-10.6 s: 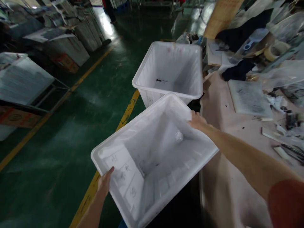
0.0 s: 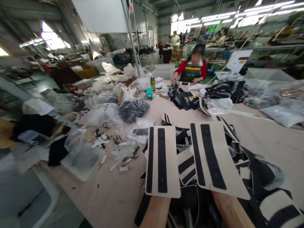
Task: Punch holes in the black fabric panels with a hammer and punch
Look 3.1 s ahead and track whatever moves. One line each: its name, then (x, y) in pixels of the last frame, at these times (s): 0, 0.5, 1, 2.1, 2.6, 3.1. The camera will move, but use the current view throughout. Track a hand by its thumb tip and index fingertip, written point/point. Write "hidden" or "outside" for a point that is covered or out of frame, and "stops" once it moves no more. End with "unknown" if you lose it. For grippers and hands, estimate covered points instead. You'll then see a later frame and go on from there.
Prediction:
black and beige panel with handle: hidden hidden (175, 155) (229, 191) (225, 195) outside

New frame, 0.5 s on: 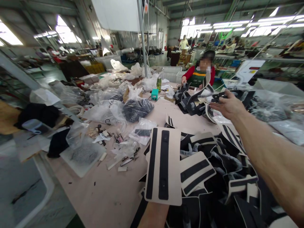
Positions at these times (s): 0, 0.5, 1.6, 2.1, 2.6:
black and beige panel with handle: hidden (183, 165) (247, 217) (241, 220) outside
right hand: (217, 102)/(215, 97) (210, 151)/(194, 151) unknown

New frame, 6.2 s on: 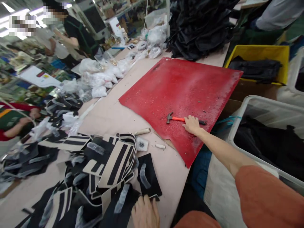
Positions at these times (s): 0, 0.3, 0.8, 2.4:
claw hammer with red handle: (181, 120) (176, 125) (156, 144) outside
left hand: (152, 201)/(149, 195) (146, 206)/(147, 195) outside/(141, 223) outside
right hand: (184, 124)/(185, 119) (179, 131)/(180, 129) (160, 149)/(161, 147) outside

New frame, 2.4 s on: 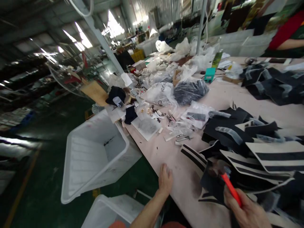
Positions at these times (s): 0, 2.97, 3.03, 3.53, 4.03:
claw hammer with red handle: (229, 186) (186, 144) stops
flat clear bag with dark strip: (196, 116) (192, 107) (192, 107) (182, 102) (177, 105)
bunch of small metal tools and plastic wrap: (181, 134) (181, 124) (180, 123) (163, 115) (162, 121)
left hand: (169, 171)/(166, 164) (180, 128)/(184, 127) (179, 127)/(183, 127) (164, 117)/(165, 117) (168, 125)/(171, 123)
right hand: (219, 193)/(219, 196) (202, 118)/(208, 118) (201, 117)/(208, 118) (184, 119)/(189, 120) (185, 117)/(194, 117)

